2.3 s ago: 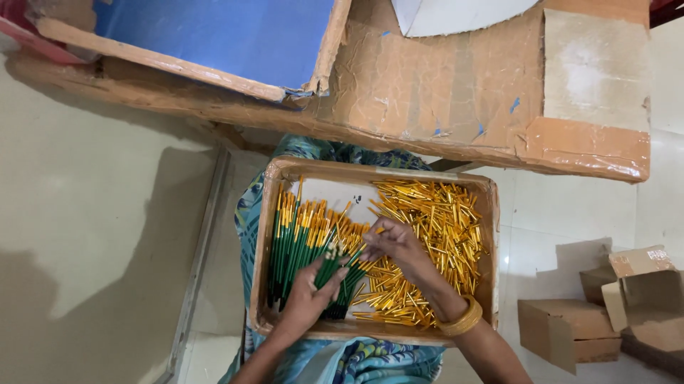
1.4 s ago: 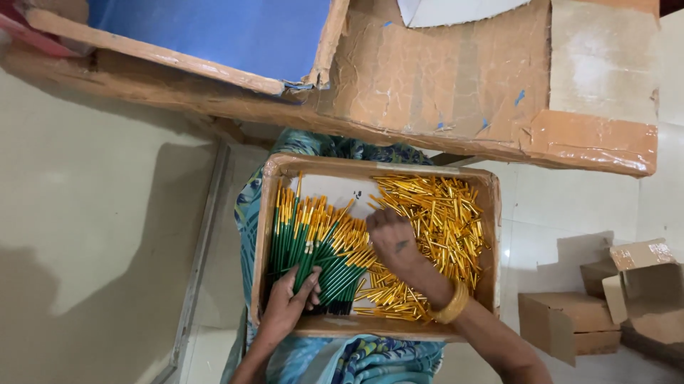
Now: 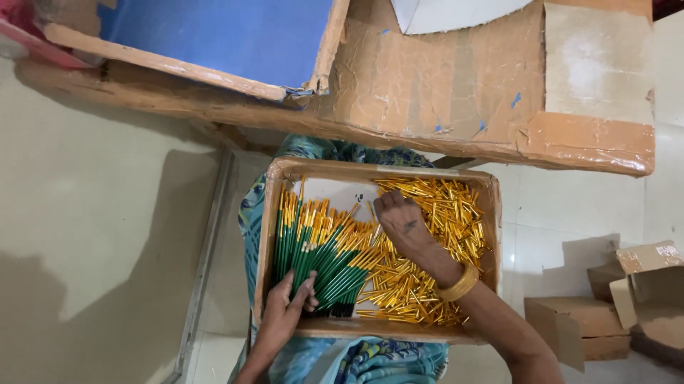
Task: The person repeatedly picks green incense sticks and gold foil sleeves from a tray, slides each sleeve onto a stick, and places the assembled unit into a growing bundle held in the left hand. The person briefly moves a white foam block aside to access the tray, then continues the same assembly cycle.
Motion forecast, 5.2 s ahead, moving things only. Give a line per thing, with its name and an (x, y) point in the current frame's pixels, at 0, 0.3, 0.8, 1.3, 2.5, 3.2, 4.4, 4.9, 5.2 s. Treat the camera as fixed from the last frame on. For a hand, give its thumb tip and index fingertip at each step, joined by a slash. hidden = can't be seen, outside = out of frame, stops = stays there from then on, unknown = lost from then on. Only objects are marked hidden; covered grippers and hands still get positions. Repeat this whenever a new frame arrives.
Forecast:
bundle of green sticks: (300, 271) (308, 262) (326, 259) (301, 269) (295, 265) (292, 264) (314, 268) (330, 256) (333, 267)
gold sleeve: hidden hidden hidden hidden hidden hidden (365, 212) (381, 230) (361, 238)
left hand: (311, 282)/(315, 277) (324, 274)/(327, 256) (345, 272)/(351, 262) (311, 279)/(316, 271) (306, 276)/(309, 269) (308, 275)/(307, 256) (323, 276)/(330, 266) (344, 266)/(352, 255) (338, 274)/(337, 255)
right hand: (392, 210)/(388, 202) (397, 217)/(392, 205) (382, 226)/(381, 231) (369, 208)/(371, 207) (381, 205)/(385, 202) (392, 209)/(387, 201) (380, 217)/(377, 211) (381, 227)/(381, 229) (364, 234)/(367, 238)

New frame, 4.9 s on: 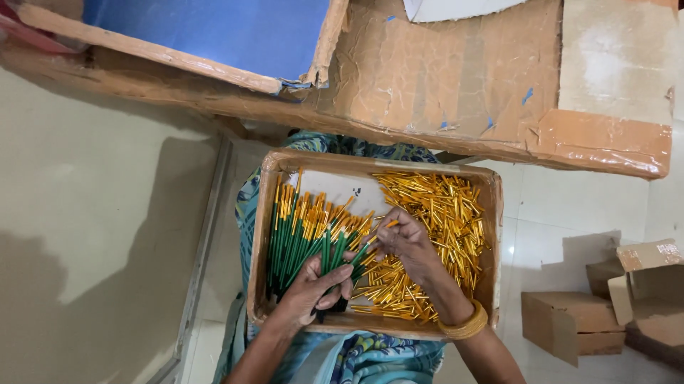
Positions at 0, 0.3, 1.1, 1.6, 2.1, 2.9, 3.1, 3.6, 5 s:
bundle of green sticks: (330, 256) (333, 267) (325, 253) (329, 252) (303, 267) (329, 248) (332, 266) (313, 264) hidden
gold sleeve: (383, 230) (363, 237) hidden hidden hidden hidden hidden hidden hidden
gold sleeve: hidden hidden (378, 197) (380, 229) hidden hidden hidden hidden hidden
gold sleeve: hidden hidden hidden hidden hidden (383, 229) (360, 232) hidden hidden
left hand: (344, 267)/(353, 255) (338, 274)/(338, 255) (335, 266)/(344, 251) (346, 264)/(352, 257) (312, 280)/(318, 272) (347, 266)/(353, 256) (343, 271)/(347, 257) (316, 276)/(321, 258) (322, 277)/(333, 268)
right hand: (383, 227)/(383, 230) (365, 234)/(368, 238) (383, 197)/(388, 193) (377, 230)/(376, 232) (385, 191)/(382, 178) (383, 225)/(381, 226) (367, 229)/(366, 235) (366, 193)/(365, 188) (371, 216)/(370, 215)

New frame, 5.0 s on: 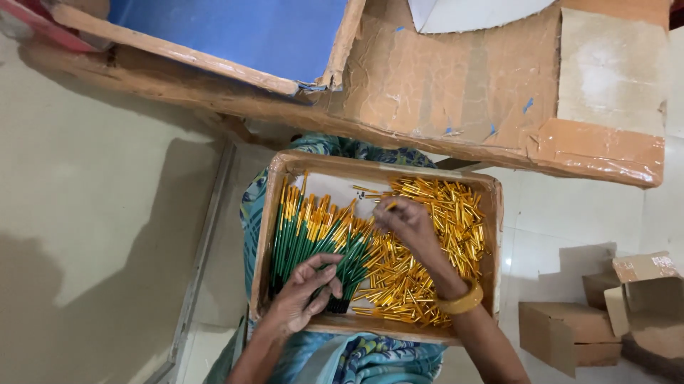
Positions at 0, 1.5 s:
left hand: (329, 268)/(340, 260) (360, 256)/(318, 198)
right hand: (379, 212)/(377, 211) (377, 287)/(366, 278)

